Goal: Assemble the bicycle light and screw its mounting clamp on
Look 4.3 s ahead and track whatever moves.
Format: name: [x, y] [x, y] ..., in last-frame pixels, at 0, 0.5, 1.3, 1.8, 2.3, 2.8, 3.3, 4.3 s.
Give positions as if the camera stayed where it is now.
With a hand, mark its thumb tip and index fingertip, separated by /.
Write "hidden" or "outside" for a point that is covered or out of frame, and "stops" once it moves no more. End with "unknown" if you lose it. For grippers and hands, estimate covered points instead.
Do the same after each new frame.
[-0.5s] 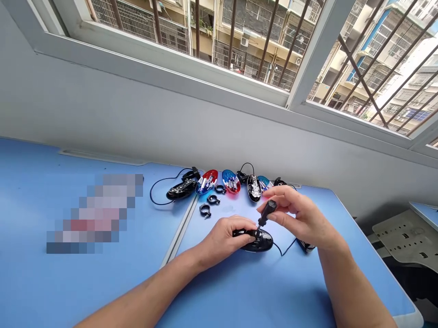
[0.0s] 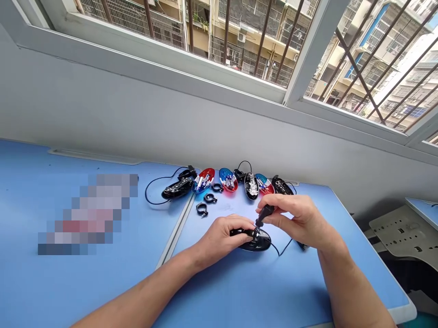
black-handled screwdriver: [263, 216] [263, 214] [263, 210] [260, 211] [262, 214] [263, 211] [267, 208] [256, 209]
left hand: [250, 237]/[259, 237] [249, 236]/[257, 237] [248, 237]/[258, 238] [250, 237]/[258, 239] [250, 237]/[259, 237] [249, 236]/[257, 236] [249, 236]/[256, 236] [250, 250]/[256, 242]
right hand: [266, 215]/[259, 216] [263, 216]/[261, 214] [259, 210]/[263, 215] [268, 213]/[254, 196] [266, 214]/[254, 207] [264, 214]/[258, 207] [266, 209]/[267, 201] [257, 212]/[261, 208]

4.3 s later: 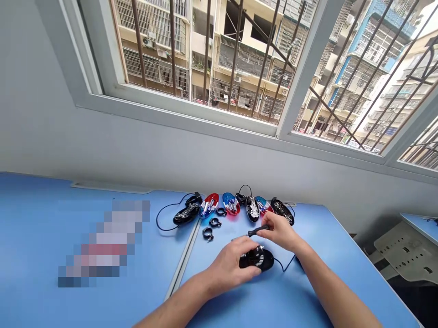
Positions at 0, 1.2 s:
left hand: [255, 271]/[261, 262] [249, 268]/[260, 245]
right hand: [260, 233]/[263, 228] [314, 263]/[308, 252]

